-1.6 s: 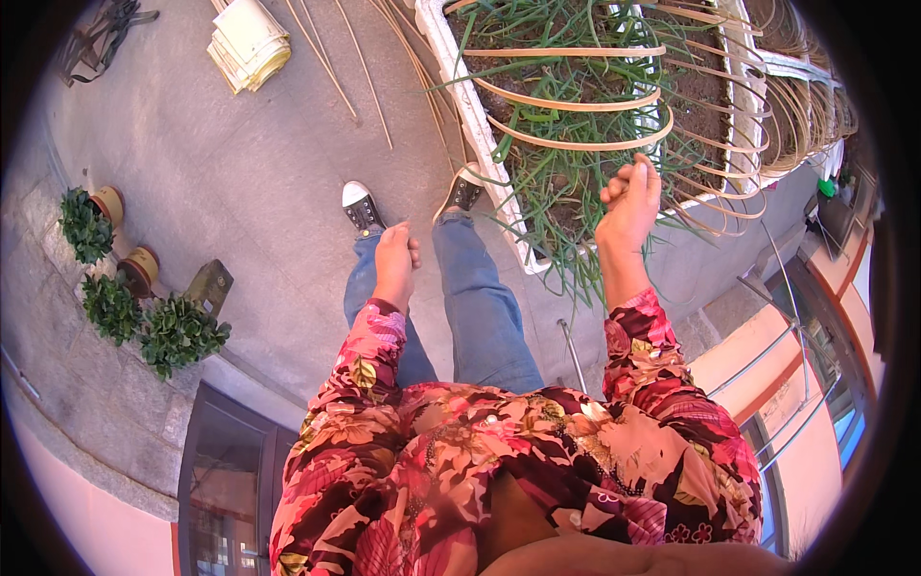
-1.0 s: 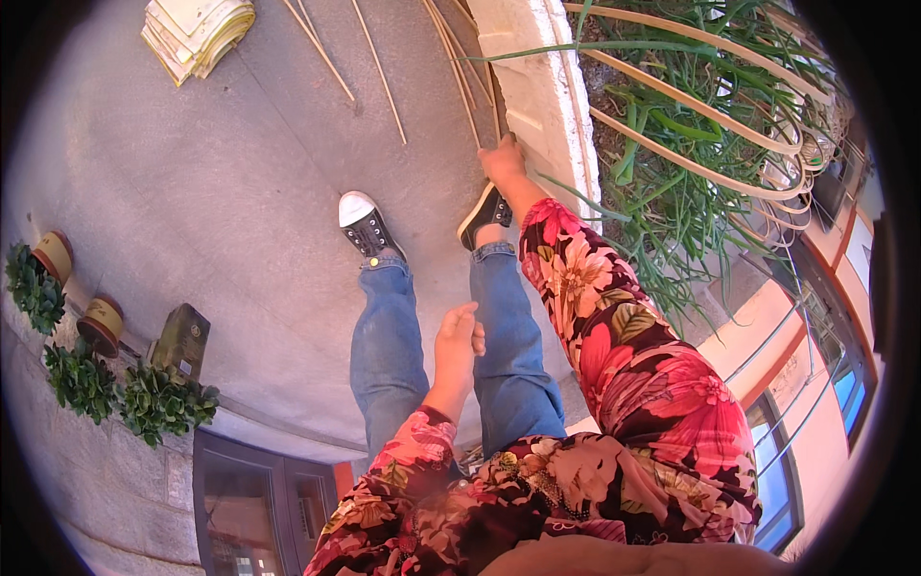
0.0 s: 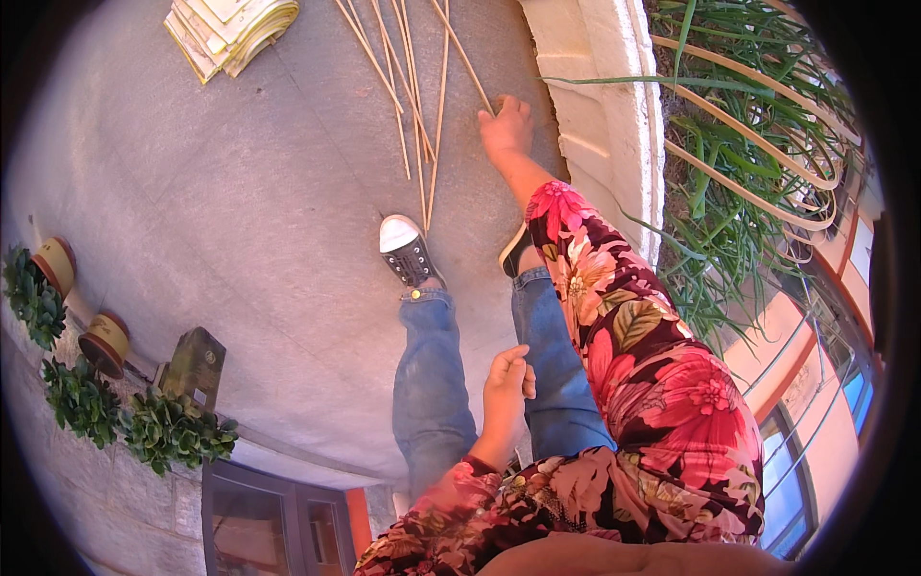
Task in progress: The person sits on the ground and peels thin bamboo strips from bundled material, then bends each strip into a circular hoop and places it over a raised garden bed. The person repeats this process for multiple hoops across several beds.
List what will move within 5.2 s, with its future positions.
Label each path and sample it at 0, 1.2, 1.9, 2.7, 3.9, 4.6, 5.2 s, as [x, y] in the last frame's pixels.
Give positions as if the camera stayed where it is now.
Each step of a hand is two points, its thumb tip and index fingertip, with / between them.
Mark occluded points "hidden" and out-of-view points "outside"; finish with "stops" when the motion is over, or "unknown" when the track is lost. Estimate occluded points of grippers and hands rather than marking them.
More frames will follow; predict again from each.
thin bamboo strip: [462, 52] [462, 483] [664, 473] [674, 458] [741, 365] [748, 325] [718, 263]
left hand: [519, 360]/[526, 350] [262, 510]/[267, 463] [443, 554]/[436, 544] [588, 439]/[583, 431] [718, 330]/[718, 332] [700, 262]/[700, 265] [671, 228]/[674, 231]
right hand: [482, 113]/[499, 103] [658, 481]/[663, 471] [772, 410]/[776, 398] [814, 356]/[822, 332] [801, 314]/[795, 298] [804, 266]/[797, 249] [762, 210]/[764, 210]

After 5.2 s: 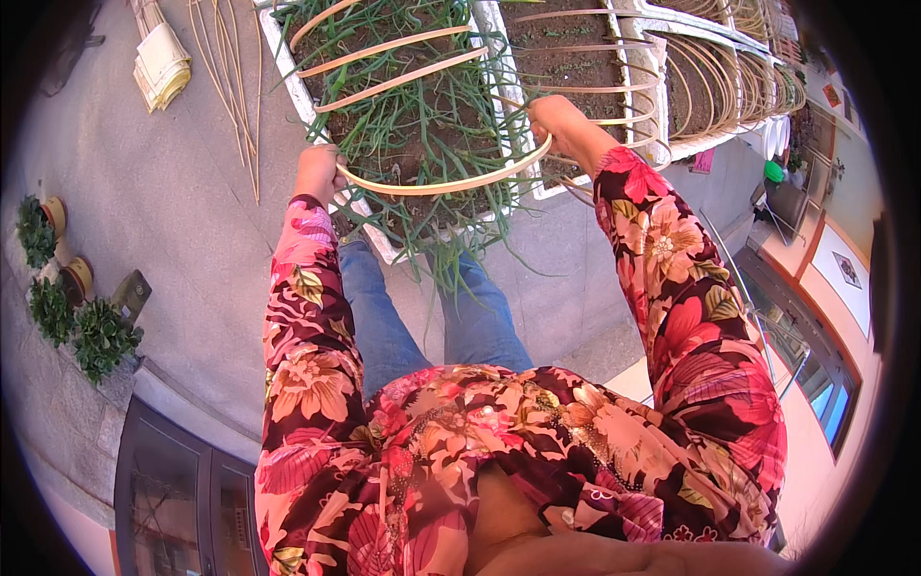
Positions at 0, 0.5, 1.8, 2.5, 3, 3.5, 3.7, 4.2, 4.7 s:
thin bamboo strip: [446, 187] [435, 173] [426, 139] stops
thin bamboo strip: [260, 72] [260, 72] [260, 72] [260, 72] [260, 72] [257, 120] [254, 116] [183, 207] [261, 399]
left hand: [336, 152]/[340, 154] [331, 137]/[339, 145] [318, 239]/[317, 228] [359, 316]/[357, 302] [283, 300]/[285, 293] [225, 294]/[234, 291] [225, 295]/[235, 291] [234, 283]/[249, 274] [125, 308]/[143, 278]
right hand: [537, 135]/[540, 135] [518, 98]/[512, 107] [372, 511]/[447, 473] [408, 334]/[384, 300] [289, 229]/[298, 220] [258, 160]/[268, 160] [255, 164]/[264, 163] [310, 333]/[317, 332] [466, 398]/[469, 393]

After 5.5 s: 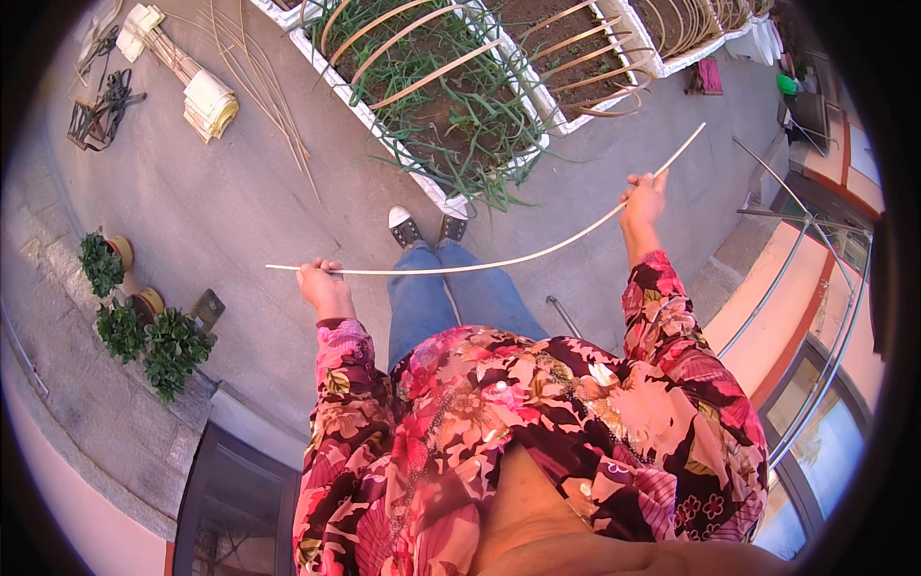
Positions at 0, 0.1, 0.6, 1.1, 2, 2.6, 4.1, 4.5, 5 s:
thin bamboo strip: [497, 264] [496, 254] [537, 242] [566, 211] [501, 150] [492, 134] [466, 117] stops
thin bamboo strip: hidden hidden hidden hidden hidden hidden [260, 115] [271, 119] [211, 128]
left hand: [307, 265]/[304, 257] [337, 252]/[335, 248] [423, 188]/[428, 191] [437, 168]/[442, 171] [402, 141]/[410, 142] [438, 134]/[423, 133] [358, 226]/[365, 220] [334, 238]/[342, 231] [327, 237]/[334, 230]
right hand: [648, 178]/[661, 171] [631, 161]/[644, 150] [567, 124]/[557, 115] [560, 103]/[548, 103] [540, 83]/[535, 84] [534, 83]/[525, 86] [328, 173]/[335, 168] [303, 141]/[311, 137] [299, 196]/[305, 198]

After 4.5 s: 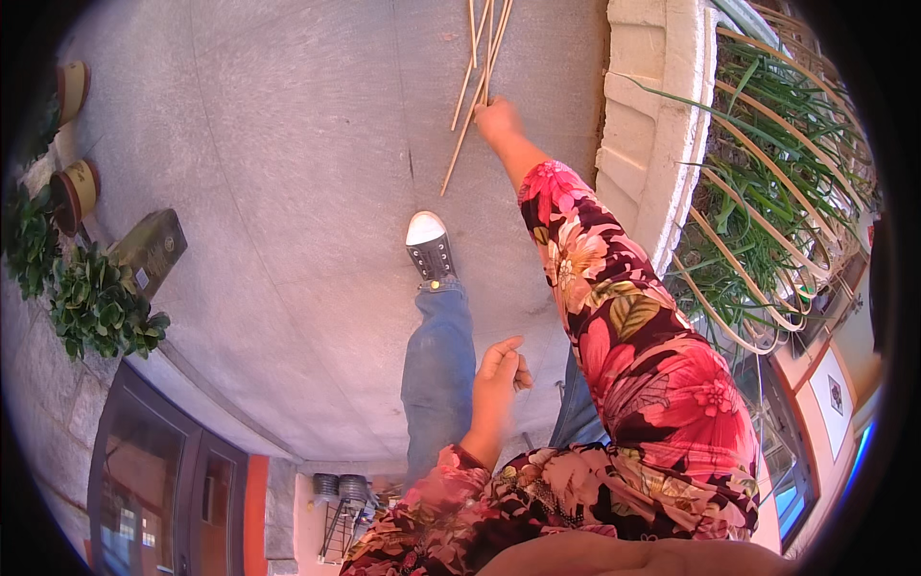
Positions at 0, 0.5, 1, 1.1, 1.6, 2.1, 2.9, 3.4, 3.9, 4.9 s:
thin bamboo strip: [489, 43] outside [688, 458] [682, 485] [649, 536] [621, 555] [667, 491] [688, 475] [695, 455] [689, 392]
left hand: [514, 354]/[522, 342] [499, 340]/[506, 328] [610, 355]/[582, 304] [648, 355]/[600, 320] [522, 437]/[484, 437] [410, 473]/[408, 466] [534, 460]/[533, 459] [658, 408]/[660, 408] [665, 381]/[666, 381] [648, 331]/[652, 337]
right hand: [480, 106]/[490, 108] [503, 252]/[502, 255] [645, 473]/[643, 466] [670, 471]/[669, 463] [714, 485]/[712, 481] [724, 494]/[724, 487] [759, 416]/[771, 403] [751, 387]/[754, 362] [753, 362]/[749, 344] [726, 299]/[722, 300]

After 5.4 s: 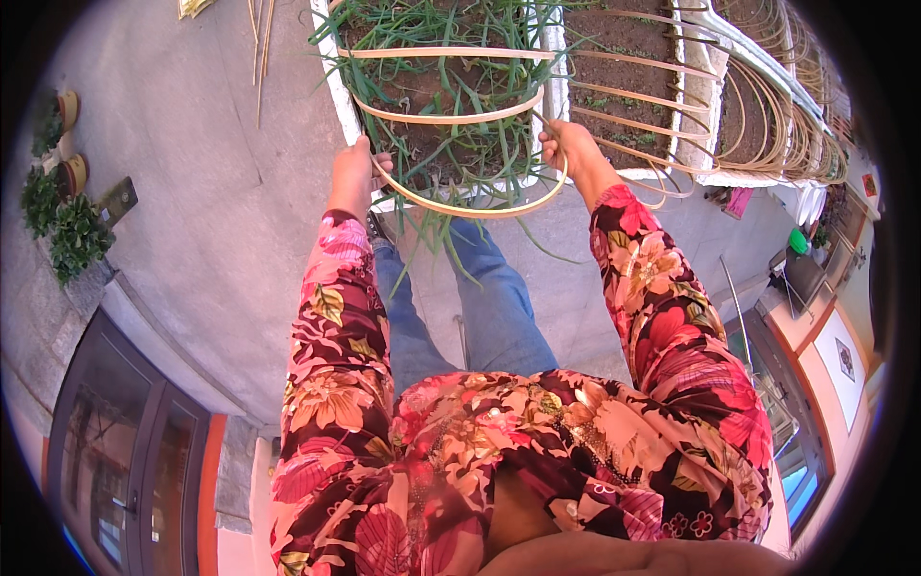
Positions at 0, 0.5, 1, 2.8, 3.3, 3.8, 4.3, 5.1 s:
thin bamboo strip: [472, 213] [451, 179] [473, 164] [448, 147] stops
thin bamboo strip: [265, 55] [265, 55] [265, 55] [188, 73] [32, 248] [100, 431] [225, 533] [417, 456]
left hand: [366, 140]/[374, 148] [370, 152]/[375, 149] [385, 138]/[392, 140] [238, 219]/[252, 211] [90, 323]/[94, 284] unknown
right hand: [550, 124]/[545, 131] [533, 130]/[529, 129] [545, 116]/[533, 122] [208, 142]/[214, 138] [112, 299]/[116, 298] [195, 216]/[203, 205] [403, 294]/[390, 295] [552, 276]/[552, 252]

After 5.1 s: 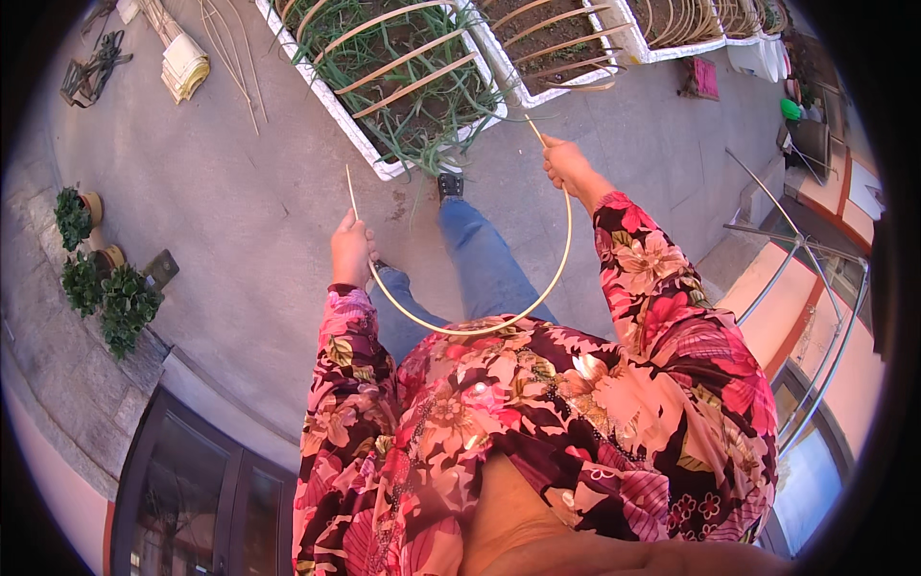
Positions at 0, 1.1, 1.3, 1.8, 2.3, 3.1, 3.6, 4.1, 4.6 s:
thin bamboo strip: [475, 331] [470, 208] [464, 194] [452, 148] [436, 147] [422, 146] stops
left hand: [359, 226]/[351, 209] [374, 158]/[375, 152] [369, 151]/[370, 148] [394, 159]/[392, 155] [389, 151]/[389, 147] [294, 267]/[301, 261] [259, 328]/[266, 320] [277, 316]/[277, 307] [263, 232]/[265, 225]
right hand: [542, 151]/[536, 136] [514, 117]/[511, 113] [500, 105]/[500, 105] [526, 107]/[517, 109] [493, 115]/[490, 119] [513, 202]/[510, 203] [417, 259]/[416, 246] [487, 273]/[488, 262] [356, 176]/[359, 172]

